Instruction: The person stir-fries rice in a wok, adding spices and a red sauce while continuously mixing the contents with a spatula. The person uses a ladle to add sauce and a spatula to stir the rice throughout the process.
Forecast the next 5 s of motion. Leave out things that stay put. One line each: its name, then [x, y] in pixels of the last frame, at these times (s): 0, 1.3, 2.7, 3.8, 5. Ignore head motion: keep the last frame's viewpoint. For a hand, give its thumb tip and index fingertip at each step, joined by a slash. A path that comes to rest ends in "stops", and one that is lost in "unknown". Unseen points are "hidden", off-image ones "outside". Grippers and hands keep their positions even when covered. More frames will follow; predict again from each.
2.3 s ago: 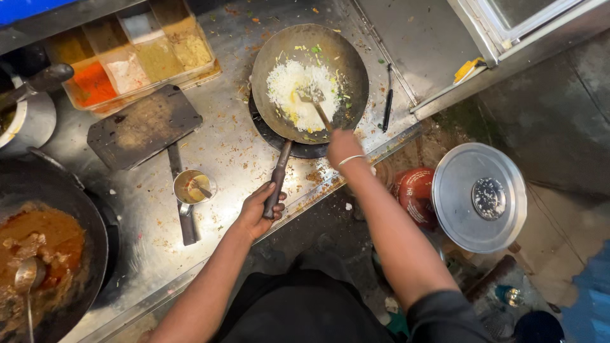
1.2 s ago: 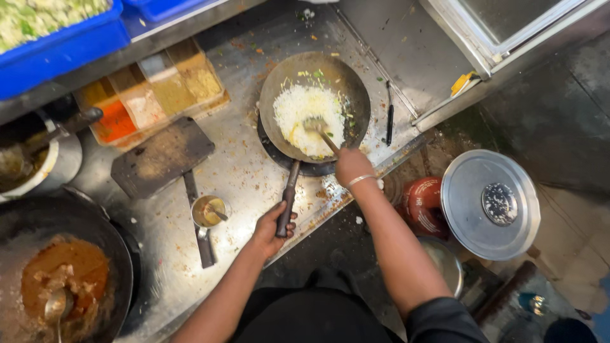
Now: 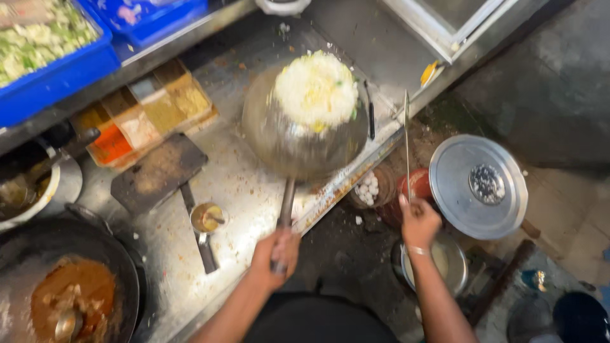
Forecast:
small wok with dark handle: [304, 122] [295, 106] [296, 108] [279, 109] [276, 102]
long metal spatula: [408, 157] [323, 118] [316, 117] [317, 136] [295, 145]
left hand: [291, 214]/[284, 226] [290, 211]/[310, 213] [339, 186]/[330, 185] [267, 195]/[270, 199] [258, 191]/[264, 195]
right hand: [402, 197]/[408, 202] [343, 139]/[336, 133] [340, 140]/[338, 137] [342, 154]/[343, 150] [330, 174]/[338, 172]

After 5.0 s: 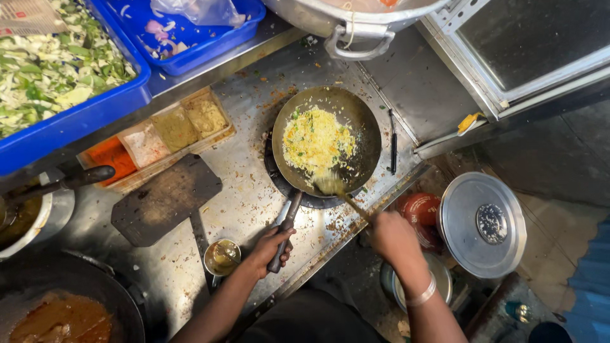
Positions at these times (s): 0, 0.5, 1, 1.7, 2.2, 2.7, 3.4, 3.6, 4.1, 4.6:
long metal spatula: [355, 206] [348, 176] [324, 171] [313, 193] stops
left hand: [291, 232]/[295, 234] [291, 232]/[292, 233] [292, 234]/[292, 234] [286, 256]/[284, 241] [206, 217]/[205, 209] [197, 200]/[195, 203] [202, 205]/[196, 204] [195, 207]/[190, 205] stops
right hand: [380, 233]/[386, 229] [364, 196]/[364, 194] [332, 208]/[334, 194] [172, 137]/[174, 132] [196, 154]/[197, 152] [321, 121]/[321, 118] [230, 140]/[222, 128] [157, 170]/[155, 163] [164, 163]/[155, 156] [324, 111]/[317, 110]

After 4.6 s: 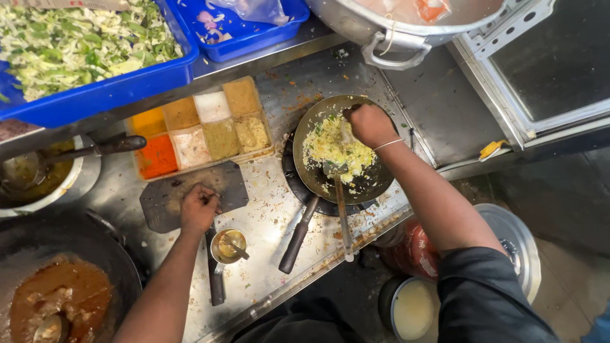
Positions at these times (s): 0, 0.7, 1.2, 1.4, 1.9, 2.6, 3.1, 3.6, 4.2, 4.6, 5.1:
left hand: [217, 195]/[214, 195] [220, 197]/[214, 195] [224, 199]/[216, 197] [222, 202]/[218, 196] [221, 203]/[220, 195] [220, 200]/[217, 199] [224, 203]/[219, 200] [223, 202]/[217, 191] [224, 207]/[224, 203] stops
right hand: [356, 120]/[348, 118] [356, 139]/[358, 135] [184, 155]/[180, 152] [162, 164]/[161, 157] [160, 157]/[165, 151] [368, 135]/[361, 124] [196, 161]/[180, 148] [153, 171]/[151, 164] [332, 122]/[324, 112] [371, 122]/[369, 119] [356, 134]/[358, 135]

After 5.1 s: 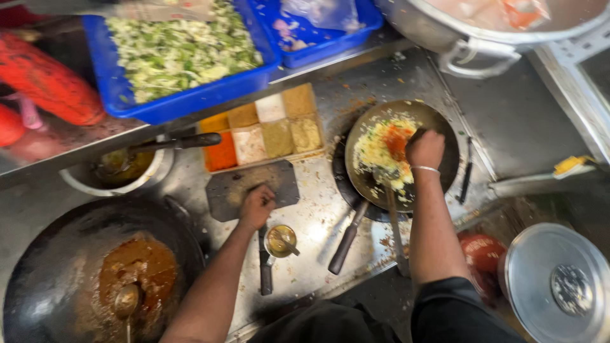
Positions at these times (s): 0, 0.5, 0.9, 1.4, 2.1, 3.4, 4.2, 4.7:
right hand: [411, 140]/[413, 140] [229, 116]/[226, 110] [225, 113]/[225, 111] [370, 124]/[373, 119] [405, 151]/[410, 148] [228, 120]/[229, 116] [425, 114]/[424, 112] [276, 99]/[279, 99]

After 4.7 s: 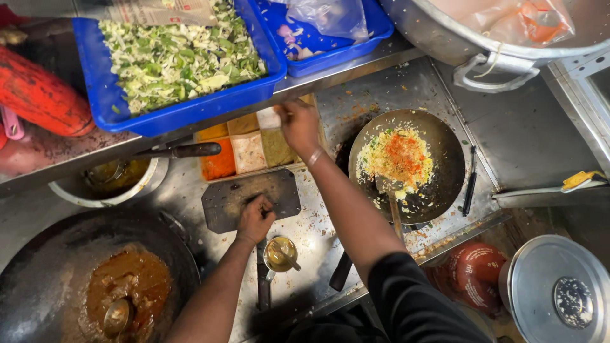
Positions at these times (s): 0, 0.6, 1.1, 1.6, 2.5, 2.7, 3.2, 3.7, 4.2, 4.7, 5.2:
long metal spatula: [396, 215] [396, 215] [396, 215] [396, 215] [396, 215] [396, 215] [396, 215] [405, 225] [414, 235] [423, 244] [491, 247]
left hand: [271, 213]/[269, 209] [274, 215]/[271, 210] [274, 216]/[271, 212] [274, 216]/[271, 212] [274, 212]/[270, 209] [276, 211]/[272, 209] [279, 211]/[274, 209] [275, 209]/[272, 207] [276, 211]/[272, 210] [346, 259]/[335, 240] [394, 289]/[382, 275]
right hand: [277, 109]/[280, 109] [412, 147]/[419, 133] [263, 125]/[262, 122] [327, 116]/[325, 110] [407, 148]/[400, 145] [328, 137]/[323, 134] [377, 113]/[384, 107] [303, 112]/[305, 114] [384, 119]/[386, 109] [391, 230]/[421, 203] [470, 230]/[467, 227]

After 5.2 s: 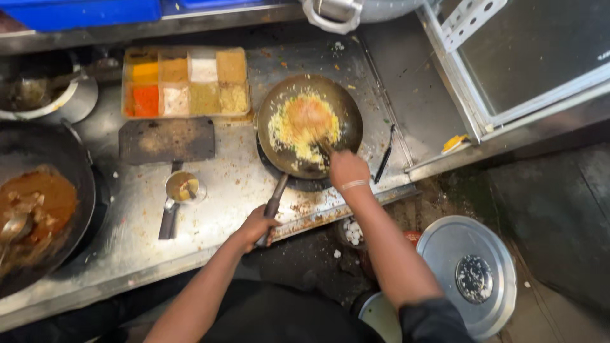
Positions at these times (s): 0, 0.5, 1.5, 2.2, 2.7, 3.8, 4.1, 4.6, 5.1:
long metal spatula: [332, 154] [294, 130] [303, 151] [305, 170] [334, 181] [306, 160] [324, 153] [320, 167] [333, 165]
left hand: [280, 222]/[276, 213] [268, 223]/[265, 211] [256, 219]/[257, 212] [262, 217]/[262, 213] [265, 215]/[264, 213] [257, 218]/[256, 214] [256, 219]/[255, 214] [255, 218]/[255, 213] [263, 216]/[263, 213]
right hand: [342, 162]/[342, 162] [321, 158]/[321, 148] [317, 172]/[315, 162] [305, 187]/[305, 184] [323, 185]/[324, 184] [311, 179]/[312, 170] [323, 171]/[324, 168] [329, 176]/[327, 172] [329, 187]/[327, 183]

